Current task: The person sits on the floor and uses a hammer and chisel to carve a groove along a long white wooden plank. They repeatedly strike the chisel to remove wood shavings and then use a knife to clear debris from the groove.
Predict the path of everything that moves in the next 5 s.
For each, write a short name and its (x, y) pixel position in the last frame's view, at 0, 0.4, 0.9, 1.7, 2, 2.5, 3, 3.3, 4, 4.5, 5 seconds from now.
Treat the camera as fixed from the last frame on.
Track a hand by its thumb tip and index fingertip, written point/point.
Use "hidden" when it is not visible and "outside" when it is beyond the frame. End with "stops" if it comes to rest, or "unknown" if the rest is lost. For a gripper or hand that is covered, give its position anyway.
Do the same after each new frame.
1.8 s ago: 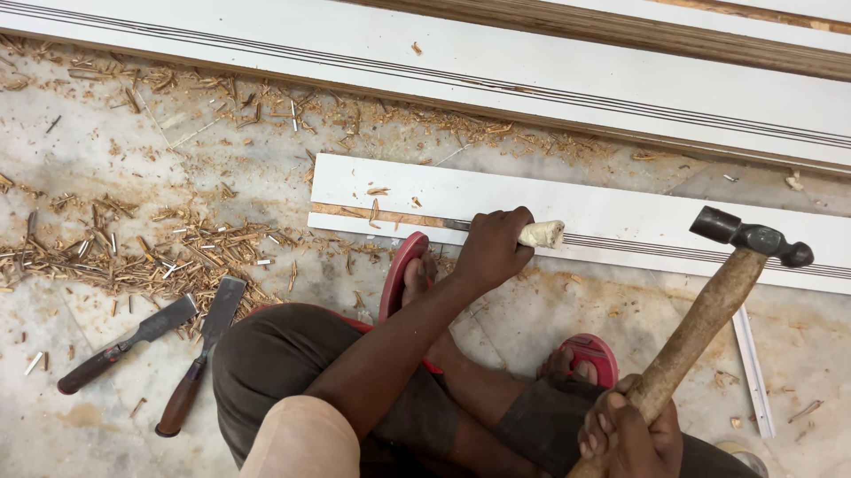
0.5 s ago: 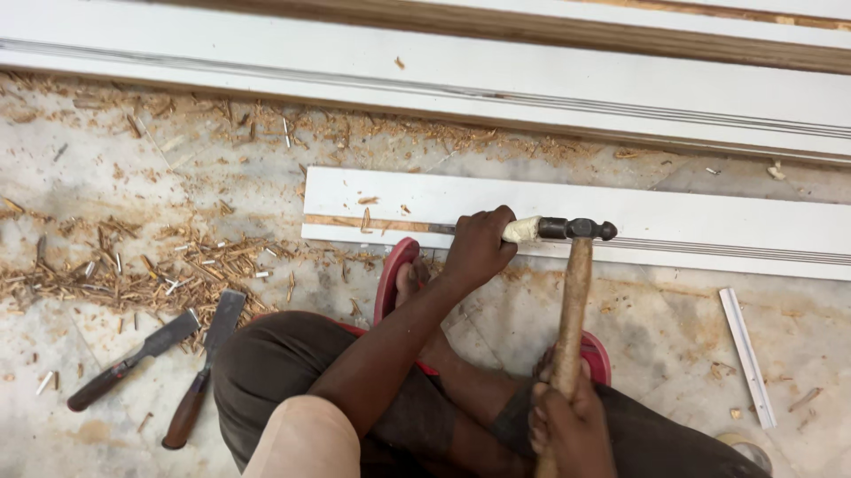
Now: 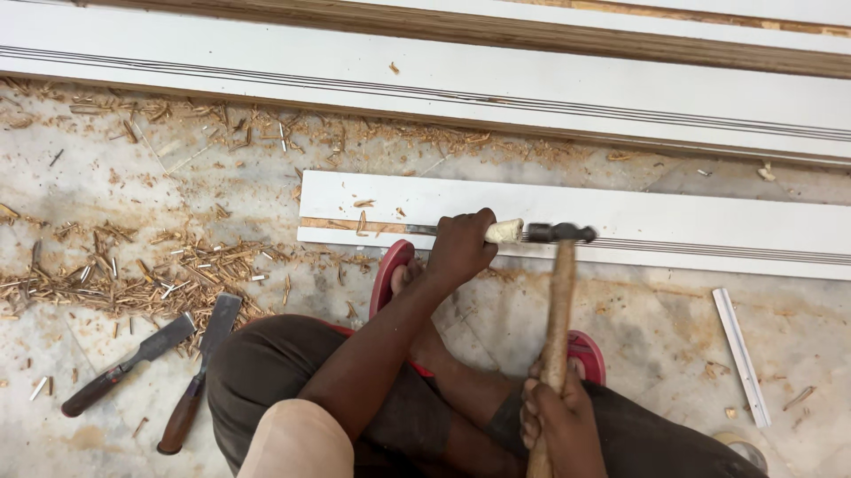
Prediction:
ball-peen hammer with wooden handle: (558, 328) (606, 324) (647, 319) (560, 327) (602, 325) (586, 321) (588, 315) (588, 317) (588, 326) (581, 330) outside
chisel with white-taped green handle: (476, 231) (479, 231) (482, 227) (464, 232) (491, 233) (483, 192) (494, 201) (498, 200) (509, 200) stops
left hand: (493, 242)/(490, 226) (494, 242)/(491, 226) (497, 239)/(493, 224) (481, 245)/(478, 231) (506, 248)/(504, 231) (513, 206)/(507, 176) (513, 214)/(517, 187) (522, 215)/(521, 179) (524, 213)/(522, 187) (524, 211)/(519, 189) (521, 209)/(515, 188)
right hand: (533, 379)/(533, 371) (568, 371)/(567, 363) (575, 371)/(578, 359) (533, 373)/(536, 364) (565, 365)/(566, 359) (552, 351)/(557, 349) (556, 346)/(561, 338) (556, 345)/(560, 340) (554, 358)/(559, 354) (547, 383)/(554, 373) outside

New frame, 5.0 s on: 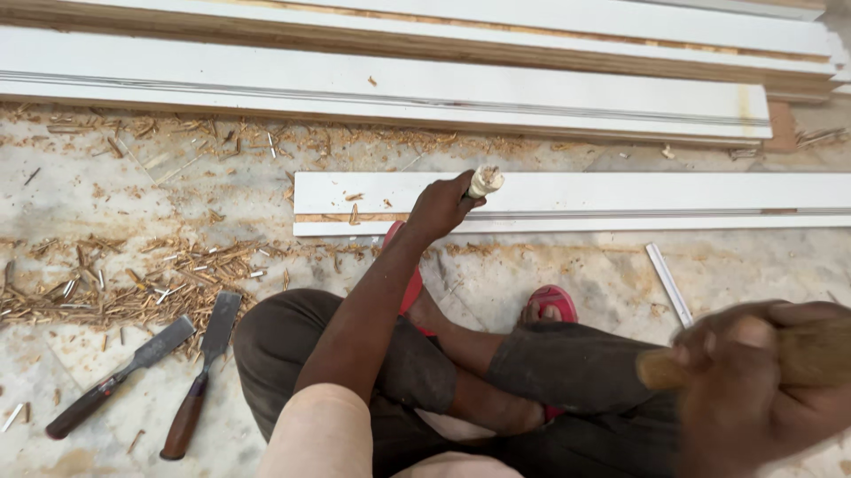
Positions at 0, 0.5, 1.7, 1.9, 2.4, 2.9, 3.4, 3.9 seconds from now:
ball-peen hammer with wooden handle: (804, 353) (770, 226) (551, 290) (637, 271) (545, 285) (529, 282) (569, 267) (524, 279)
chisel with white-taped green handle: (472, 191) (468, 186) (465, 209) (468, 208) (432, 176) (445, 178) (457, 183) (458, 194)
left hand: (483, 198)/(476, 183) (479, 197)/(477, 177) (468, 219)/(471, 205) (468, 218)/(470, 202) (445, 192)/(441, 175) (457, 192)/(454, 175) (466, 196)/(463, 177) (463, 203)/(467, 187)
right hand: (694, 324)/(691, 332) (636, 300)/(641, 298) (534, 319)/(535, 320) (558, 309)/(561, 309) (517, 310)/(520, 309) (506, 309)/(507, 308) (539, 303)/(540, 299) (509, 315)/(511, 310)

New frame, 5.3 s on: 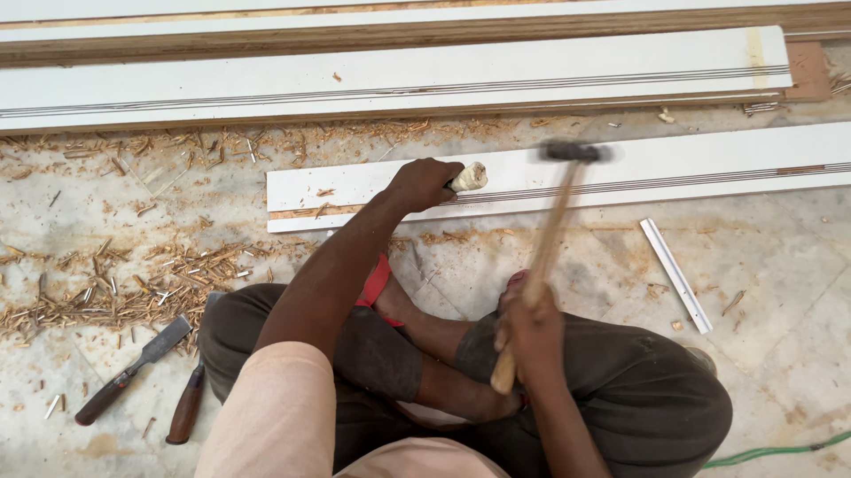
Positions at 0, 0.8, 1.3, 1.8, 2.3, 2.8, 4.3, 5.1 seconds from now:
ball-peen hammer with wooden handle: (544, 256) (534, 259) (533, 259) (536, 261) (511, 261) (536, 257) (499, 273) (531, 260)
chisel with white-taped green handle: (448, 185) (444, 184) (443, 184) (443, 185) (407, 180) (437, 184) (438, 188) (441, 193)
left hand: (452, 198)/(455, 181) (448, 194)/(453, 176) (449, 196)/(451, 178) (448, 196)/(451, 179) (418, 196)/(412, 181) (444, 196)/(441, 180) (447, 200)/(448, 181) (440, 203)/(441, 190)

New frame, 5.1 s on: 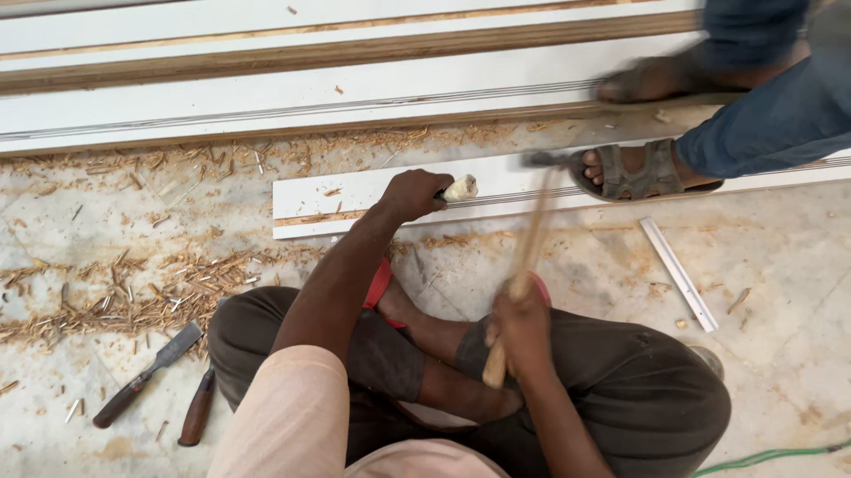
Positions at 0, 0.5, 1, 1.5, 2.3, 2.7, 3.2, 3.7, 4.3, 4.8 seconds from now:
ball-peen hammer with wooden handle: (527, 259) (501, 279) (493, 275) (496, 272) (478, 252) (494, 261) (519, 252) (561, 231) (521, 256) (540, 249)
chisel with white-taped green handle: (440, 195) (408, 182) (403, 180) (403, 182) (416, 196) (425, 195) (438, 190) (445, 197) stops
left hand: (439, 205)/(440, 192) (422, 193)/(416, 177) (423, 187)/(416, 173) (421, 189)/(417, 176) (432, 202)/(425, 179) (437, 203)/(432, 185) (444, 202)/(445, 191) (445, 209)/(451, 197) stops
right hand: (490, 295)/(493, 292) (480, 300)/(483, 304) (475, 299)/(480, 300) (478, 300)/(482, 301) (477, 300)/(486, 291) (489, 297)/(495, 294) (500, 289)/(504, 287) (517, 297)/(521, 290) (506, 311)/(507, 300) (510, 298)/(516, 292)

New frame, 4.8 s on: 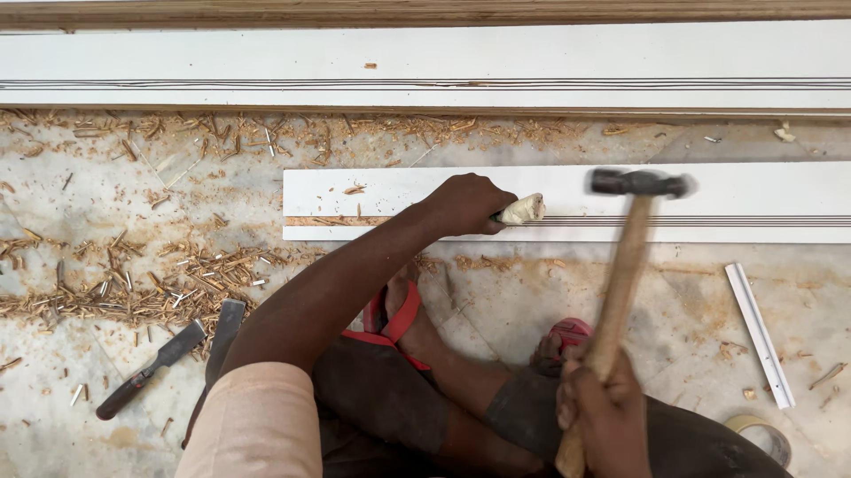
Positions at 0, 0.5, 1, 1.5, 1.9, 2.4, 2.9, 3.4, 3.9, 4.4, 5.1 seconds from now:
ball-peen hammer with wooden handle: (616, 308) (664, 310) (625, 312) (542, 338) (630, 310) (576, 312) (577, 308) (585, 307) (573, 306) (540, 280) (495, 268)
chisel with white-taped green handle: (497, 216) (478, 213) (484, 217) (467, 220) (388, 200) (374, 182) (418, 184) (304, 213) (339, 199) (465, 239) (467, 228)
left hand: (499, 227)/(507, 209) (484, 228)/(491, 208) (491, 230)/(498, 207) (469, 232)/(478, 217) (393, 204)/(397, 193) (394, 192)/(390, 177) (435, 200)/(439, 188) (326, 228)/(323, 214) (350, 204)/(364, 184) (478, 254)/(483, 242) (457, 282)/(456, 264)
right hand: (571, 365)/(577, 354) (598, 363)/(602, 349) (559, 365)/(565, 355) (523, 370)/(528, 364) (576, 343)/(581, 339) (565, 315)/(564, 324) (572, 309)/(570, 315) (585, 305)/(583, 314) (569, 306)/(571, 310) (511, 254)/(507, 257) (501, 250)/(494, 226)

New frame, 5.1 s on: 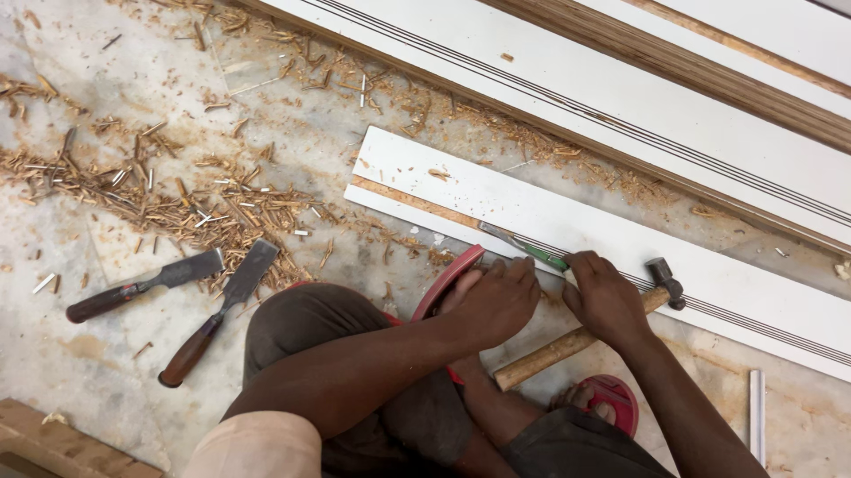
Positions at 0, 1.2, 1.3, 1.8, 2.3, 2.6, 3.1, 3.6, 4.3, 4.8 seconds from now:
chisel with white-taped green handle: (539, 254) (547, 257) (551, 253) (532, 246) (548, 248) (527, 241) (541, 245) (514, 231) (506, 229) (474, 214)
left hand: (516, 305)/(519, 286) (491, 316)/(495, 292) (490, 317)/(490, 299) (488, 317)/(483, 301) (490, 312)/(478, 295) (499, 319)/(485, 301) (498, 318)/(483, 301) (502, 317)/(490, 301) (497, 314)/(490, 301) (502, 318)/(495, 310)
right hand: (566, 288)/(567, 262) (568, 283)/(548, 256) (561, 276)/(543, 253) (555, 270)/(533, 247) (559, 265)/(537, 242) (549, 263)/(527, 242) (549, 259)/(531, 238) (533, 249)/(514, 228) (525, 243)/(507, 223) (499, 232)/(475, 210)

